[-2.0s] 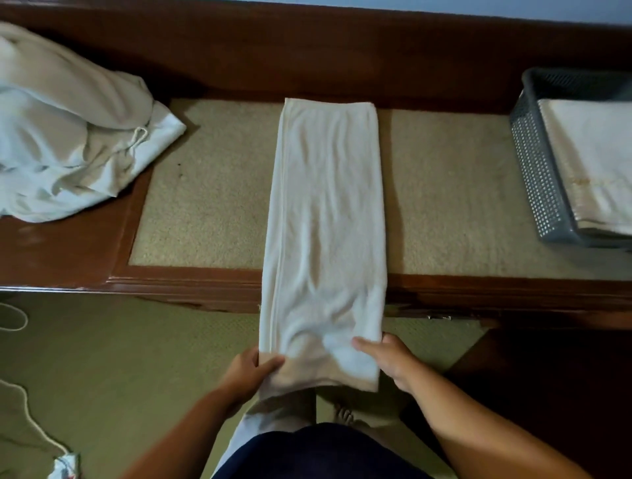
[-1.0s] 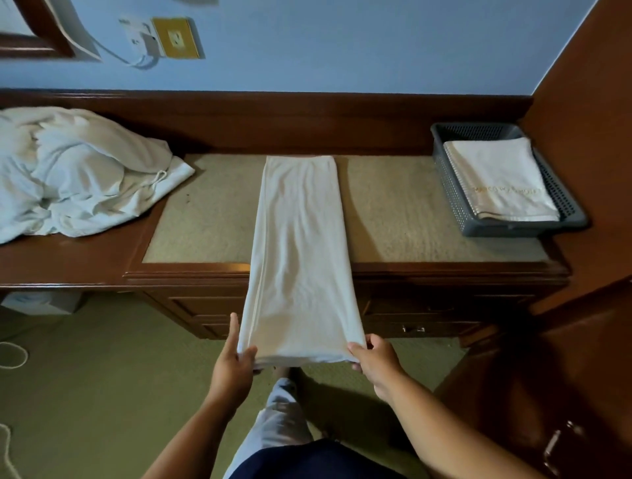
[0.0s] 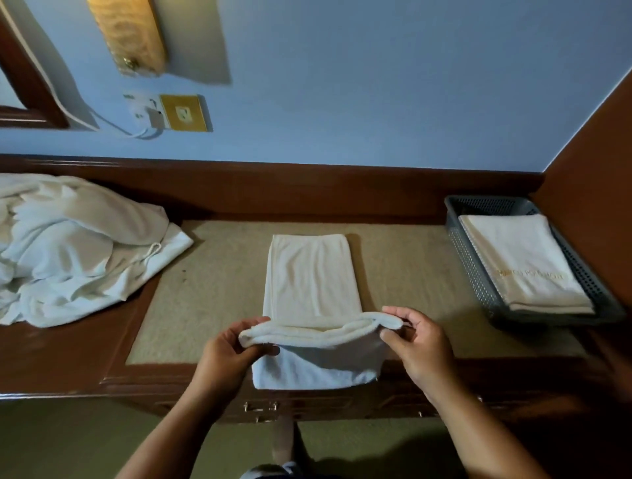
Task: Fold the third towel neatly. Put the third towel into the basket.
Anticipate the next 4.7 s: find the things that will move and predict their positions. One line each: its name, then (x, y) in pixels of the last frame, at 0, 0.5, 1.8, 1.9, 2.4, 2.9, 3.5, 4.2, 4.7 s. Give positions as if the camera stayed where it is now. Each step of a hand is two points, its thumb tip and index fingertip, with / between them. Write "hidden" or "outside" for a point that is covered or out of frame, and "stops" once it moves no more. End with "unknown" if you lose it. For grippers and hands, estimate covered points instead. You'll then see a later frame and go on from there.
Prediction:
white hotel towel with gold lettering: (316, 321) (314, 283) (314, 266) (311, 237) (284, 275) (284, 281) (288, 267) (590, 147) (529, 246)
left hand: (272, 355)/(272, 331) (273, 238)/(276, 244) (293, 227)/(288, 231) (289, 204)/(286, 207) (250, 339)/(256, 313) (252, 305)/(247, 315) (272, 288)/(266, 297) (554, 142)/(547, 141) (531, 279)/(515, 280)
right hand: (381, 335)/(383, 312) (365, 239)/(367, 234) (329, 225)/(336, 220) (335, 203)/(339, 193) (330, 326)/(320, 305) (323, 305)/(330, 309) (323, 292)/(329, 299) outside (580, 286)/(578, 290)

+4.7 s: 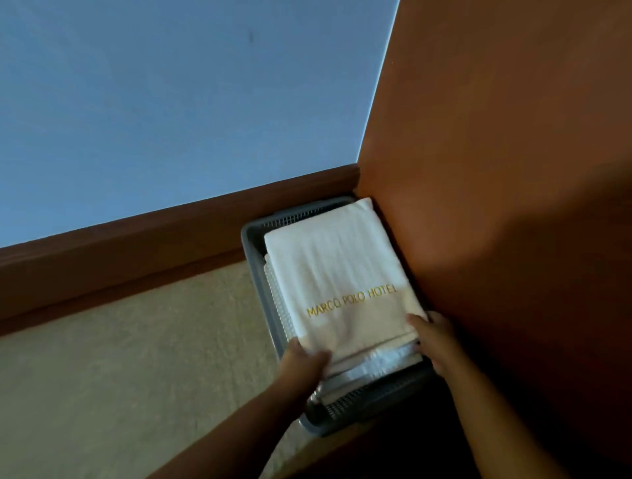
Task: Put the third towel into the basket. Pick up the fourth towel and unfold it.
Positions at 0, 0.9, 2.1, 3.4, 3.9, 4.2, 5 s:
white hotel towel with gold lettering: (341, 286) (336, 290) (333, 299) (323, 299) stops
left hand: (332, 359)/(326, 347) (356, 354)/(340, 298) (329, 271)/(301, 228) (292, 419)/(303, 399) outside outside unknown
right hand: (405, 321)/(406, 323) (365, 316)/(375, 285) (329, 246)/(340, 221) (385, 376)/(392, 348) outside outside outside

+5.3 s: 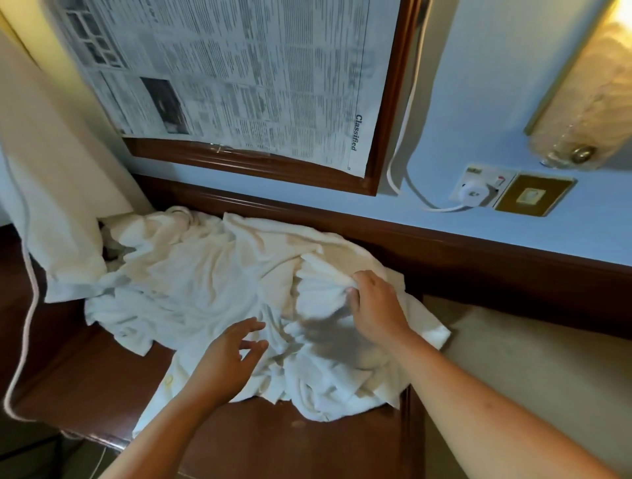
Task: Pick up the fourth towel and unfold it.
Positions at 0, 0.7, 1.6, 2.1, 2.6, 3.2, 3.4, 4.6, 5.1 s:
white hotel towel with gold lettering: (262, 277) (276, 311) (318, 408) outside outside outside outside outside outside
left hand: (266, 341)/(267, 323) (310, 365)/(321, 372) outside outside unknown
right hand: (351, 287)/(351, 281) (378, 410)/(379, 365) outside unknown

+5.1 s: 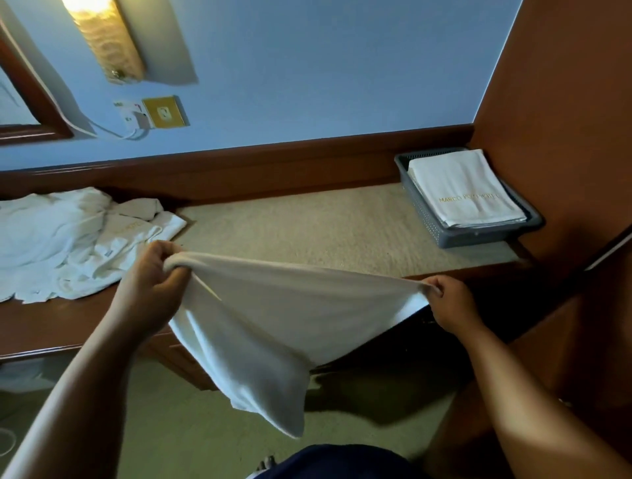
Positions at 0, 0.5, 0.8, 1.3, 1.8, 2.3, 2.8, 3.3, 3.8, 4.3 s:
white hotel towel with gold lettering: (281, 321) (299, 344) (312, 346) (352, 359) (354, 328) (313, 376) (321, 356) (322, 423) (319, 431) (337, 437)
left hand: (190, 266)/(188, 262) (278, 278)/(286, 273) (293, 283)/(292, 282) (272, 284)/(275, 305) (260, 345)/(261, 348) (301, 289)/(303, 280) (148, 299)/(167, 280) (250, 274)/(248, 267) (334, 333)/(339, 322) (329, 363)/(334, 351)
right hand: (423, 288)/(421, 292) (329, 245)/(322, 246) (308, 273)/(317, 282) (370, 328)/(363, 256) (408, 233)/(400, 236) (297, 327)/(302, 301) (348, 313)/(355, 321) (369, 355)/(351, 352) (314, 343)/(321, 335) (329, 345)/(338, 339)

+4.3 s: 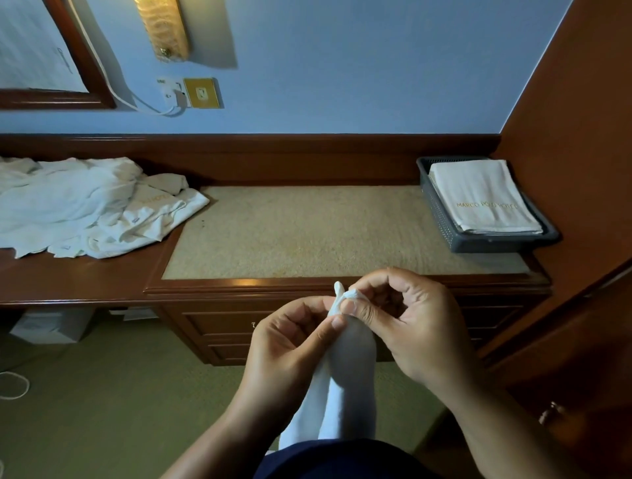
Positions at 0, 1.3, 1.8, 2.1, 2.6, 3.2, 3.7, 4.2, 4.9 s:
white hotel towel with gold lettering: (341, 380) (180, 309) (170, 277) (188, 291) (167, 290) (145, 300) (186, 282) (190, 269) (169, 282)
left hand: (340, 318)/(345, 310) (194, 231)/(196, 239) (122, 173)/(123, 183) (62, 168)/(68, 182) (52, 193)/(60, 206) (174, 226)/(192, 229) (184, 236)/(190, 250) (191, 232)/(193, 232) (185, 250)/(189, 253)
right hand: (342, 302)/(351, 297) (192, 257)/(213, 257) (228, 324)/(241, 306) (316, 345)/(333, 344) (427, 329)/(447, 345) (191, 259)/(193, 256) (219, 232)/(211, 234) (222, 252)/(220, 243) (188, 235)/(187, 233)

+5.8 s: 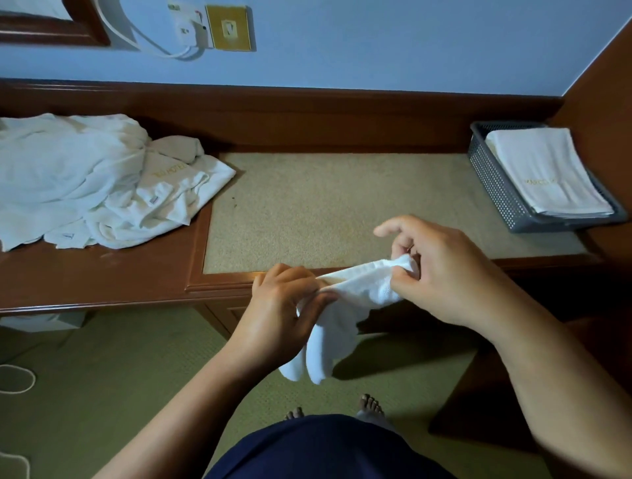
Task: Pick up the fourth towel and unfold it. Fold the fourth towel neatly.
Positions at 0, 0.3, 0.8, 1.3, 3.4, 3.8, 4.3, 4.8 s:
white hotel towel with gold lettering: (338, 316) (342, 315) (339, 320) (324, 341) (346, 194) (335, 219) (346, 210) (383, 202)
left hand: (330, 290)/(326, 301) (332, 327)/(320, 334) (193, 373)/(197, 373) (148, 364)/(150, 362) (256, 145)/(239, 140) (329, 220)/(323, 219) (372, 268)/(372, 256) (377, 275)/(372, 259)
right hand: (394, 270)/(376, 243) (384, 253)/(379, 265) (454, 214)/(446, 217) (489, 291)/(484, 296) (424, 154)/(432, 152) (456, 232)/(461, 228) (464, 279)/(466, 281) (479, 263)/(480, 260)

